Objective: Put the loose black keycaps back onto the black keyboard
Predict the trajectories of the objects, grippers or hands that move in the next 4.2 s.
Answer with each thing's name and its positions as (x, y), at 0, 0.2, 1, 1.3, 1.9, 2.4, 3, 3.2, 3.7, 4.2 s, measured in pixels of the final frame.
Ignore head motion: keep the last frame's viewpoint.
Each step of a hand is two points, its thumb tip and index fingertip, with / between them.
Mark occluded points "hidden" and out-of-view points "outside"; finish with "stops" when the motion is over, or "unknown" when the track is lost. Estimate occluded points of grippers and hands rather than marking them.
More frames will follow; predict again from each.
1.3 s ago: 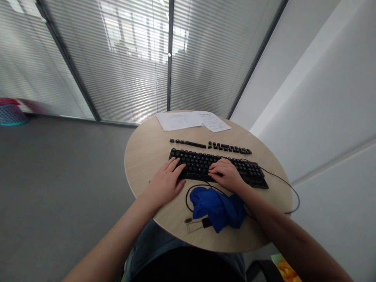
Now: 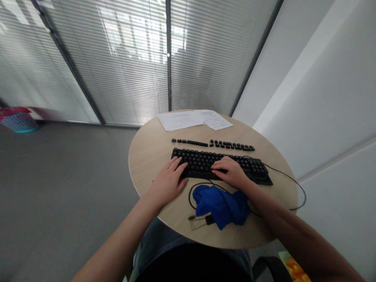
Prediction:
small black keycap: (212, 141) (212, 141) (212, 141) (212, 141) (212, 141) (215, 152) (215, 168) (214, 168) hidden hidden
right hand: (212, 171)/(211, 171) (212, 172)/(211, 174) (212, 171)/(214, 173) (219, 144)/(217, 144) (213, 142)/(211, 141) (216, 152)/(215, 151) (215, 171)/(214, 171) (215, 171)/(214, 172) (216, 172)/(215, 172) (223, 163)/(218, 161)

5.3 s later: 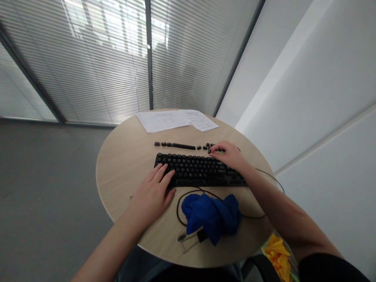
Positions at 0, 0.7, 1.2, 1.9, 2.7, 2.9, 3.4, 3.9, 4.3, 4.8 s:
small black keycap: (209, 150) (209, 174) (210, 174) (211, 175) (210, 174) (209, 175) (209, 174) hidden hidden hidden
left hand: (172, 188)/(173, 172) (172, 187)/(172, 171) (173, 187)/(172, 171) (173, 188)/(173, 172) (173, 188)/(173, 171) (172, 187)/(172, 171) (173, 184)/(170, 166) (136, 163)/(134, 155) (134, 163)/(133, 155) (142, 167)/(145, 175)
right hand: (210, 154)/(211, 153) (209, 177)/(209, 177) (210, 177)/(211, 178) (211, 177)/(211, 178) (210, 176)/(210, 178) (210, 176)/(209, 178) (211, 176)/(210, 175) (211, 178)/(210, 177) stops

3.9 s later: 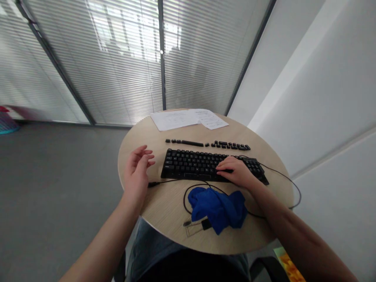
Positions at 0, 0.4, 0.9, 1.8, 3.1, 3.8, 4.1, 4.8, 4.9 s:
left hand: (148, 155)/(147, 148) (147, 155)/(146, 149) (154, 159)/(156, 166) (155, 160)/(157, 168) (155, 159)/(158, 167) (156, 161)/(158, 167) (156, 160)/(159, 167) (160, 161)/(160, 168) (160, 161)/(161, 168)
right hand: (217, 173)/(216, 172) (218, 173)/(217, 175) (217, 172)/(217, 174) (217, 173)/(217, 174) (217, 172)/(216, 174) (218, 173)/(219, 175) (220, 170)/(218, 170) (218, 141)/(217, 140) (217, 141)/(216, 140)

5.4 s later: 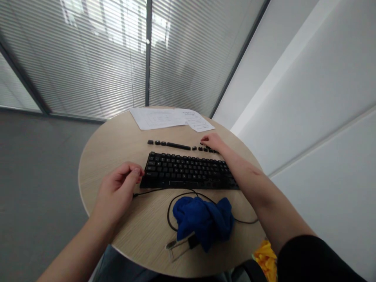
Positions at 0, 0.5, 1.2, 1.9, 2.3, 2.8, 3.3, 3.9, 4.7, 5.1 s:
small black keycap: (202, 143) (207, 146) (211, 178) (210, 179) (212, 179) hidden hidden hidden hidden hidden
left hand: (140, 170)/(141, 177) (141, 171)/(142, 178) (142, 171)/(141, 180) (140, 171)/(140, 181) (141, 170)/(141, 179) (143, 171)/(143, 180) (143, 171)/(143, 180) (145, 172)/(145, 179) (146, 172)/(147, 180) (147, 172)/(149, 179)
right hand: (202, 143)/(201, 143) (207, 147)/(205, 145) (208, 179)/(207, 180) (208, 180)/(205, 179) (210, 179)/(207, 180) (210, 180)/(209, 182) (216, 172)/(211, 174) (210, 181)/(205, 181) (217, 145)/(215, 145) (213, 146)/(211, 146)

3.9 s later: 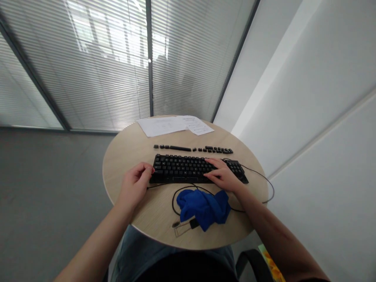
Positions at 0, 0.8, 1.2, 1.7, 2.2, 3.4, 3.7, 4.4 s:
wide black keycap: (209, 147) (209, 147) (209, 147) (208, 146) (211, 137) (221, 169) (218, 171) (215, 171)
left hand: (152, 169)/(153, 174) (153, 169)/(154, 176) (154, 169)/(156, 175) (154, 169)/(156, 175) (154, 169)/(155, 174) (136, 164)/(141, 171) (140, 165)/(144, 172) (145, 165)/(148, 172)
right hand: (208, 176)/(204, 177) (215, 146)/(214, 146) (212, 147)/(210, 147) (210, 146)/(208, 146) (213, 140)/(210, 137) (222, 171)/(220, 169) (219, 174)/(217, 172) (217, 175)/(213, 174)

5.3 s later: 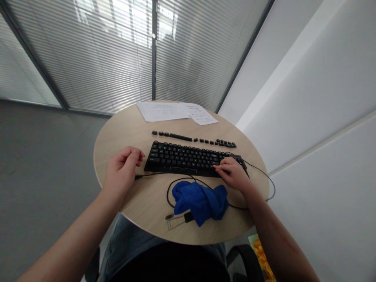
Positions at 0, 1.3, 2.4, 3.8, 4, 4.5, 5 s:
small black keycap: (218, 140) (218, 140) (218, 139) (215, 133) (223, 133) (228, 167) (227, 168)
right hand: (216, 169)/(213, 170) (219, 167)/(217, 170) (218, 139)/(217, 139) (217, 134)/(213, 130) (224, 136)/(221, 131) (230, 169)/(228, 166) (229, 169)/(225, 167)

